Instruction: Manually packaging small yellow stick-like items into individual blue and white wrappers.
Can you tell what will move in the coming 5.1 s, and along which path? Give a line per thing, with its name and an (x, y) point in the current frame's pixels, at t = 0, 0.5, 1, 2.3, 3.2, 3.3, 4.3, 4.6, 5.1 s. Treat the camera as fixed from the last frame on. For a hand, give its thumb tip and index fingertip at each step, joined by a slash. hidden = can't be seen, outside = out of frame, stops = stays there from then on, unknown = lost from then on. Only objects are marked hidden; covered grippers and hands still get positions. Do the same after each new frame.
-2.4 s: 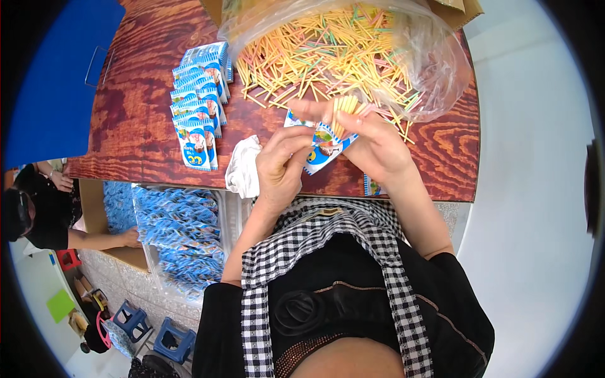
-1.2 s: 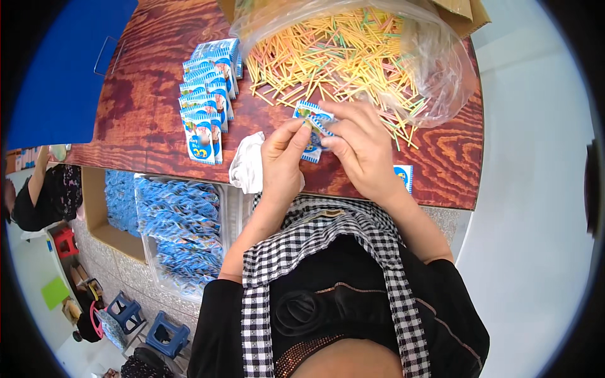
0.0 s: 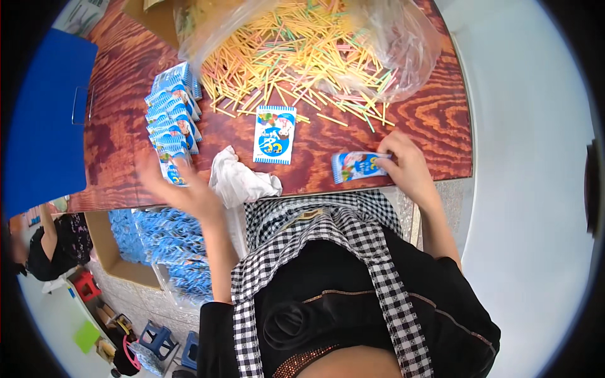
blue and white wrapper: (359, 166) (303, 147) (292, 143) (284, 145) (263, 108) (261, 94) (300, 18) (277, 55) (280, 61)
bunch of yellow sticks: hidden hidden hidden hidden (337, 18) (334, 22) (317, 67) (320, 21) (320, 51)
left hand: (183, 159)/(162, 153) (293, 145)/(288, 150) (276, 136)/(278, 133) (273, 143)/(276, 146) (255, 121)/(261, 119) (258, 104)/(266, 100) (291, 29)/(300, 28) (278, 55)/(288, 43) (274, 60)/(284, 51)
right hand: (380, 159)/(384, 152) (307, 133)/(317, 127) (300, 122)/(295, 117) (298, 104)/(303, 106) (329, 23)/(331, 31) (327, 31)/(330, 38) (297, 46)/(293, 52) (306, 22)/(300, 27) (305, 51)/(305, 36)

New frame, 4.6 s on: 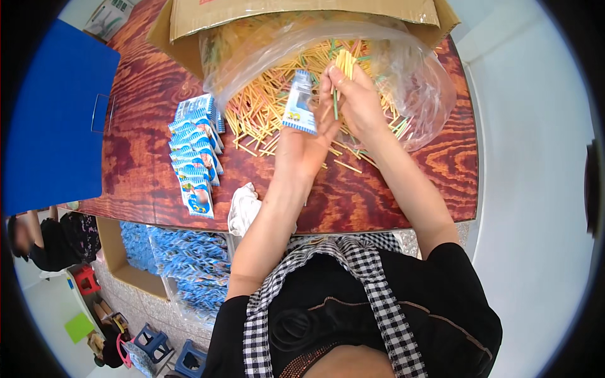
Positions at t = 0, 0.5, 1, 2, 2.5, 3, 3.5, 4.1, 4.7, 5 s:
blue and white wrapper: (301, 102) (304, 110) (293, 125) (291, 158) (285, 167) (251, 169) (271, 167) (277, 173) (287, 192) (308, 182)
bunch of yellow sticks: (343, 72) (342, 106) (329, 132) (334, 153) (331, 159) (331, 163) (330, 167) (330, 168) (332, 163) (340, 136)
left hand: (302, 101)/(311, 89) (298, 106)/(308, 99) (288, 129)/(299, 117) (290, 158)/(308, 155) (282, 169)/(301, 164) (246, 179)/(252, 181) (260, 175)/(265, 170) (265, 177)/(267, 174) (269, 189)/(269, 184) (292, 184)/(293, 177)
right hand: (330, 72)/(325, 76) (328, 105)/(329, 89) (316, 128)/(313, 117) (320, 150)/(316, 140) (316, 159)/(310, 160) (317, 164)/(310, 165) (315, 167)/(309, 167) (313, 168)/(309, 169) (321, 159)/(313, 163) (353, 108)/(333, 116)

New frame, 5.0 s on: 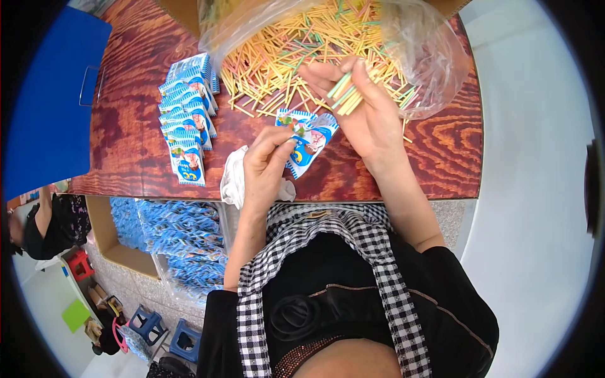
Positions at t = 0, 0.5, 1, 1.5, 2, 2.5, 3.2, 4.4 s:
blue and white wrapper: (310, 145) (312, 147) (313, 151) (300, 151) (294, 151) (288, 156) (189, 168) hidden
stack of filled blue and white packets: (186, 115) (186, 115) (186, 115) (186, 115) (186, 115) (186, 115) (186, 115) (176, 141)
bunch of yellow sticks: (351, 93) (344, 110) (348, 115) hidden hidden hidden hidden hidden
left hand: (292, 146)/(294, 138) (295, 145)/(298, 140) (296, 147)/(298, 139) (291, 142)/(291, 134) (283, 147)/(279, 138) (279, 153)/(272, 145) (212, 165)/(158, 162) (202, 155)/(151, 159)
right hand: (366, 64)/(344, 70) (350, 92)/(332, 101) (355, 95)/(334, 102) (310, 117)/(288, 110) (296, 122)/(275, 103) (299, 142)/(293, 134) (192, 156)/(190, 151) (165, 143)/(156, 124)

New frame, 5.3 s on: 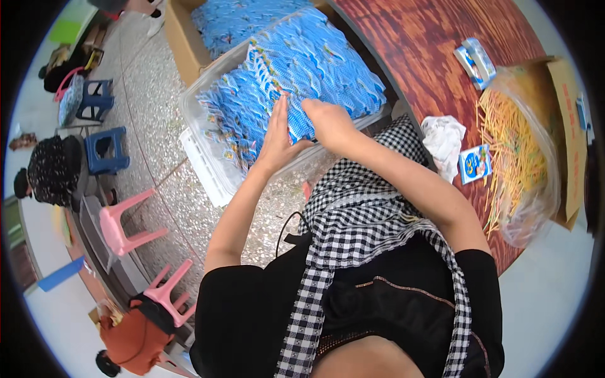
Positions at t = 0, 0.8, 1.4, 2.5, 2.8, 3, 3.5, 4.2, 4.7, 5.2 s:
blue and white wrapper: (475, 163) (475, 163) (466, 159) (481, 166) (475, 148) (471, 146) (484, 148) (506, 147) (511, 141) (519, 152)
bunch of yellow sticks: hidden hidden hidden hidden hidden hidden (524, 155) (519, 168) (515, 184) (509, 190)
left hand: (310, 146)/(285, 99) (303, 120)/(282, 99) (461, 152)/(467, 146) (478, 155)/(475, 158) (474, 139)/(471, 142) (470, 139)/(467, 140) (482, 141)/(482, 143) (506, 149)/(507, 153) (509, 144)/(508, 144) (515, 146)/(516, 147)
right hand: (315, 120)/(311, 108) (310, 127)/(311, 115) (476, 156)/(487, 157) (500, 161)/(493, 167) (507, 107)/(504, 112) (512, 91)/(510, 91) (529, 149)/(524, 144) (517, 163)/(521, 159) (519, 177)/(513, 169) (512, 182)/(507, 175)

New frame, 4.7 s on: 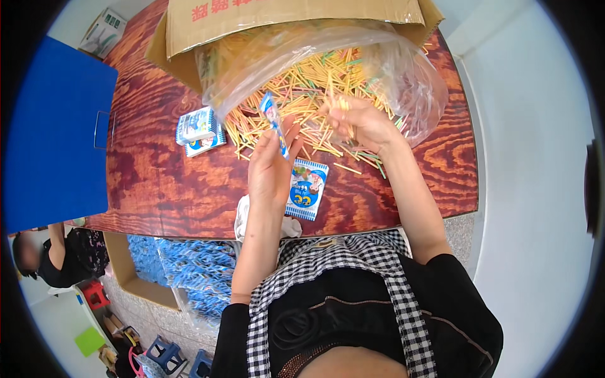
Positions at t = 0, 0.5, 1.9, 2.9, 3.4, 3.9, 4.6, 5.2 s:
blue and white wrapper: (274, 124) (293, 106) (300, 134) (283, 121) (295, 132) (294, 140) (319, 156) (262, 201)
bunch of yellow sticks: (341, 115) (339, 138) (341, 122) (333, 130) (338, 123) (340, 127) (332, 171) (326, 202)
left hand: (275, 132)/(281, 124) (284, 113)/(287, 110) (292, 137)/(292, 137) (278, 125)/(281, 123) (287, 136)/(290, 132) (290, 146)/(295, 140) (308, 158)/(306, 156) (258, 201)/(261, 199)
right hand: (330, 110)/(321, 110) (328, 136)/(320, 135) (331, 124)/(325, 126) (326, 127)/(316, 129) (332, 118)/(331, 123) (325, 131)/(322, 127) (325, 143)/(319, 143) (322, 208)/(323, 209)

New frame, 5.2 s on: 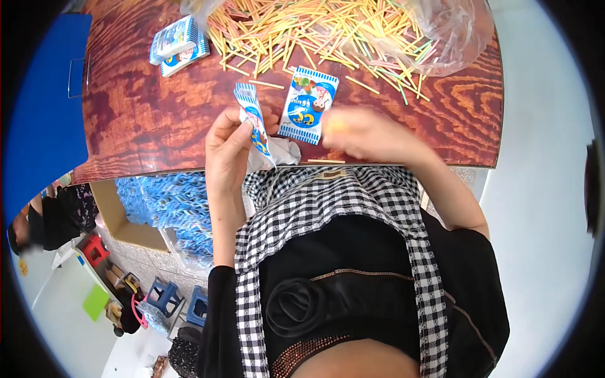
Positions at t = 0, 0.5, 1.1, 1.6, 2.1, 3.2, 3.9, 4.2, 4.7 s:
blue and white wrapper: (254, 123) (255, 122) (256, 116) (297, 79) (322, 56) (255, 75) (269, 74) (284, 75) (298, 83)
bunch of yellow sticks: (336, 126) (311, 171) (327, 159) (376, 73) (386, 50) (369, 69) (365, 75) stops
left hand: (249, 121)/(253, 118) (249, 124)/(254, 119) (249, 118)/(254, 114) (295, 89)/(307, 82) (323, 63)/(345, 56) (247, 78)/(251, 71) (256, 78)/(264, 78) (267, 71)/(274, 68) (272, 85)/(277, 81)
right hand: (330, 133)/(331, 134) (323, 168)/(319, 157) (334, 165)/(334, 157) (365, 60)/(356, 55) (366, 45)/(360, 45) (350, 72)/(343, 74) (346, 75)/(342, 77) stops

